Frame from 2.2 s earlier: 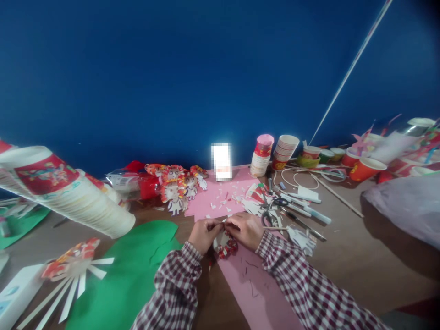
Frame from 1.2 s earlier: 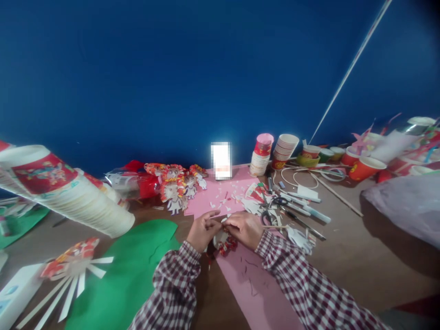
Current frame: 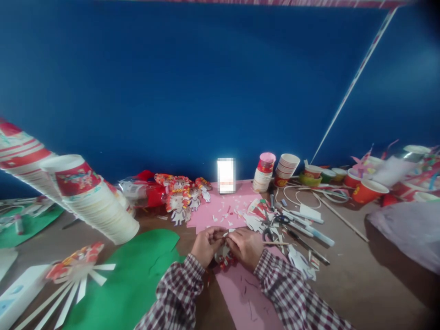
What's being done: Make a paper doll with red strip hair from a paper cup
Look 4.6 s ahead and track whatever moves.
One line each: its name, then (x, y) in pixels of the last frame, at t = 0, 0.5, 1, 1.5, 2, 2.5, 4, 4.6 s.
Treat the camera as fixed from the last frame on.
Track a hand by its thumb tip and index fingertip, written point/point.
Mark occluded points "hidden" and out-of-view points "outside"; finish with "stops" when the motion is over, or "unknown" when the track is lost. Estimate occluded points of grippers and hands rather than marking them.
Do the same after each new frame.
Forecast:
paper cup doll with curled red hair: (224, 257) (224, 255) (225, 256) (226, 254) (226, 254) (220, 255) (225, 276) (225, 277)
thin wooden curling stick: (258, 241) (258, 241) (260, 241) (259, 241) (259, 242) (265, 234) (255, 237) (255, 237)
left hand: (229, 240)/(227, 231) (230, 239)/(229, 233) (227, 239)/(228, 233) (228, 239)/(227, 228) (216, 230)/(211, 224) (219, 231)/(214, 223) (226, 238)/(227, 234) (227, 236)/(227, 234)
right hand: (229, 238)/(230, 241) (229, 237)/(230, 241) (231, 237)/(233, 242) (232, 237)/(229, 237) (231, 237)/(229, 239) (239, 230)/(236, 227) (234, 235)/(227, 232) (233, 235)/(227, 234)

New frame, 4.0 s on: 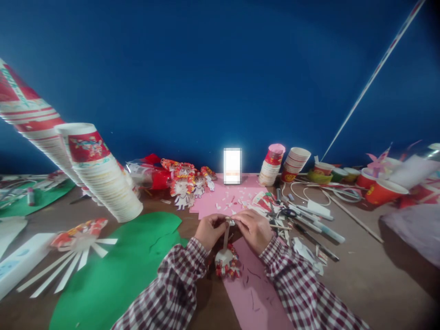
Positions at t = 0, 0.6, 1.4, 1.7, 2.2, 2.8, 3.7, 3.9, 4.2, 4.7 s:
left hand: (230, 223)/(231, 220) (231, 220)/(231, 220) (232, 221)/(231, 222) (232, 221)/(232, 223) (228, 219)/(229, 226) (229, 219)/(227, 228) (231, 222)/(230, 226) stops

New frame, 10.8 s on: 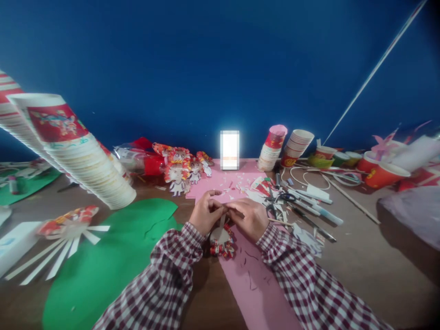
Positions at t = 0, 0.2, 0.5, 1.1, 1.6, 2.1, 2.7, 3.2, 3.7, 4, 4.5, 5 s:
paper cup doll with curled red hair: (221, 240) (223, 239) (224, 241) (226, 238) (225, 237) (225, 235) stops
left hand: (228, 207)/(221, 194) (229, 206)/(223, 194) (227, 203)/(222, 194) (228, 206)/(223, 195) (229, 208)/(223, 195) (228, 204)/(228, 211) (228, 206)/(227, 209) (229, 208)/(228, 207) (230, 209)/(229, 205) (230, 211)/(229, 209) (228, 205)/(226, 214) (228, 208)/(228, 210)

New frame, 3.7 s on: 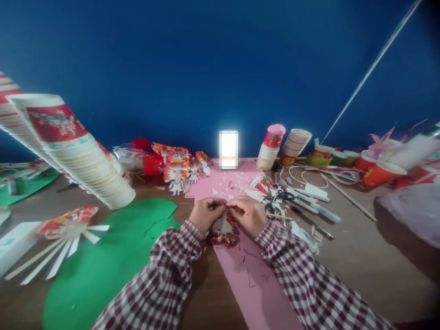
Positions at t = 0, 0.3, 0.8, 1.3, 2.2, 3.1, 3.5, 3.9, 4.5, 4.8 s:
paper cup doll with curled red hair: (224, 232) (224, 231) (225, 231) (224, 230) (224, 226) (226, 224) stops
thin wooden curling stick: (256, 212) (256, 212) (256, 212) (256, 212) (262, 209) (263, 206) stops
left hand: (228, 208)/(228, 204) (229, 210)/(228, 208) (227, 204)/(225, 213) (227, 206)/(227, 208) (225, 204)/(227, 206) (225, 203)/(226, 209) (225, 205)/(226, 207) stops

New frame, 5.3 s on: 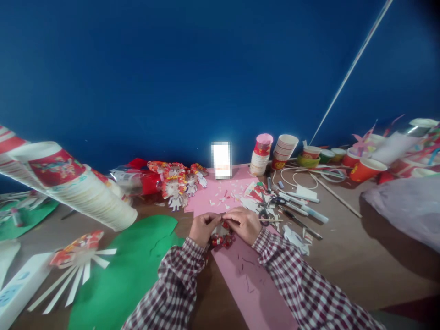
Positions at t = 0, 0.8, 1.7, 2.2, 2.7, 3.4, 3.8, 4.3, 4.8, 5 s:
paper cup doll with curled red hair: (221, 236) (220, 235) (217, 228) (217, 217) (220, 211) (225, 211) (224, 214) stops
thin wooden curling stick: (252, 219) (252, 219) (259, 210) (258, 201) stops
left hand: (221, 218)/(222, 219) (221, 221)/(221, 218) (217, 216)/(215, 208) (207, 210)/(202, 209) (216, 214)/(208, 202) (222, 218)/(218, 205) (223, 217)/(217, 208) (218, 214)/(216, 207) (215, 212)/(215, 206) (221, 216)/(214, 207)
right hand: (228, 219)/(222, 218) (230, 221)/(222, 220) (237, 213)/(230, 212) (221, 228)/(224, 202) (225, 222)/(228, 197) (227, 218)/(230, 196) (225, 220)/(228, 198) stops

